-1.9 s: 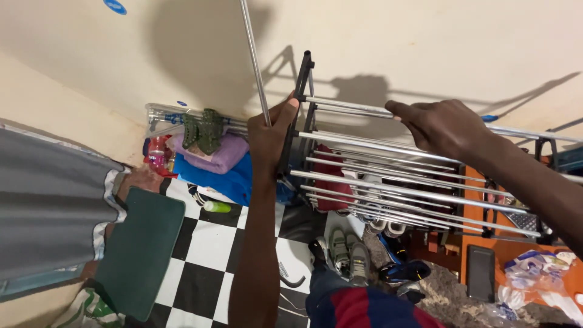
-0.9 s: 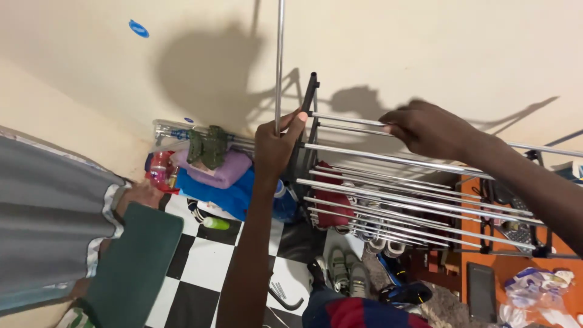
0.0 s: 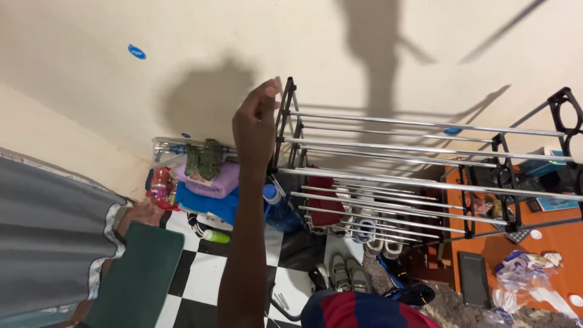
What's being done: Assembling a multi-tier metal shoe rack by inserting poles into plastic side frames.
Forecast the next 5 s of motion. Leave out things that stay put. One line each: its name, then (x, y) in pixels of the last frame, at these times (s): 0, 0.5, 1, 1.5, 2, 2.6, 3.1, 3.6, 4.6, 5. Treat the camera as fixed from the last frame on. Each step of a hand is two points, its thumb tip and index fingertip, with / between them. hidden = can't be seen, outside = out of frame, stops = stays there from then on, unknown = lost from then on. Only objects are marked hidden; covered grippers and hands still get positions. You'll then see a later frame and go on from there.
silver metal pole: (387, 82) (465, 88) (451, 86) (435, 101) (435, 108) (434, 106) (434, 107) (432, 105) (413, 116) (418, 107)
black plastic side frame: (281, 126) (285, 133) (284, 138) (295, 149) (296, 149) (296, 149) (297, 149) (291, 149) (290, 162) (291, 160)
left hand: (274, 91)/(272, 82) (297, 99)/(288, 81) (299, 104)/(295, 94) (300, 109)/(303, 100) (301, 108)/(303, 99) (302, 110)/(305, 100) (303, 109)/(305, 98) (287, 93)/(305, 93) (307, 79)/(318, 106) (305, 82)/(320, 105)
right hand: (461, 17)/(446, 21) (399, 93)/(378, 79) (384, 101)/(366, 92) (384, 107)/(370, 96) (382, 114)/(370, 103) (384, 112)/(372, 101) (387, 113)/(373, 102) (374, 111)/(367, 99) (370, 123)/(370, 117) (359, 113)/(369, 117)

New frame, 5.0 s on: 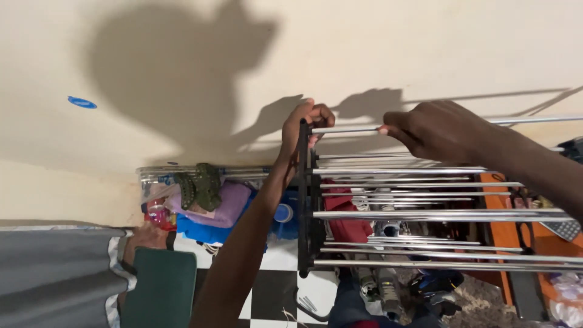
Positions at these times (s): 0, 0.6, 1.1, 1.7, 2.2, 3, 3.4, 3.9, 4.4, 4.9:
silver metal pole: (460, 124) (470, 118) (492, 115) (458, 99) (460, 103) (461, 102) (466, 103) (482, 106) stops
silver metal pole: (451, 170) (451, 170) (451, 170) (451, 170) (451, 170) (451, 170) (451, 170) (472, 147) (466, 143) (459, 142)
black plastic side frame: (304, 193) (309, 164) stops
left hand: (308, 100)/(330, 124) (291, 79)/(304, 83) outside/(571, 116) outside outside outside outside outside outside outside
right hand: (382, 137)/(394, 136) outside outside outside outside outside outside outside outside outside

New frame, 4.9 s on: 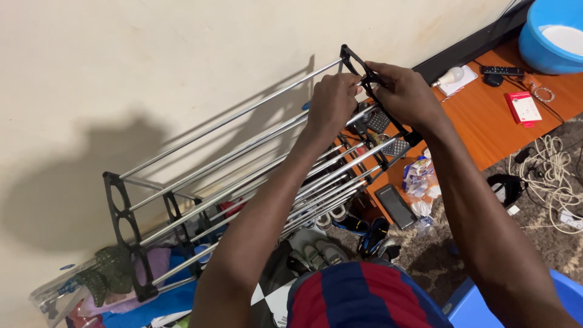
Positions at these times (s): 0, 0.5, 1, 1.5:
left hand: (358, 85)/(360, 83) (360, 84)/(360, 87) (389, 114)/(388, 98) (386, 110)/(385, 101)
right hand: (376, 89)/(369, 63) (376, 89)/(368, 66) (394, 110)/(389, 86) (394, 110)/(388, 89)

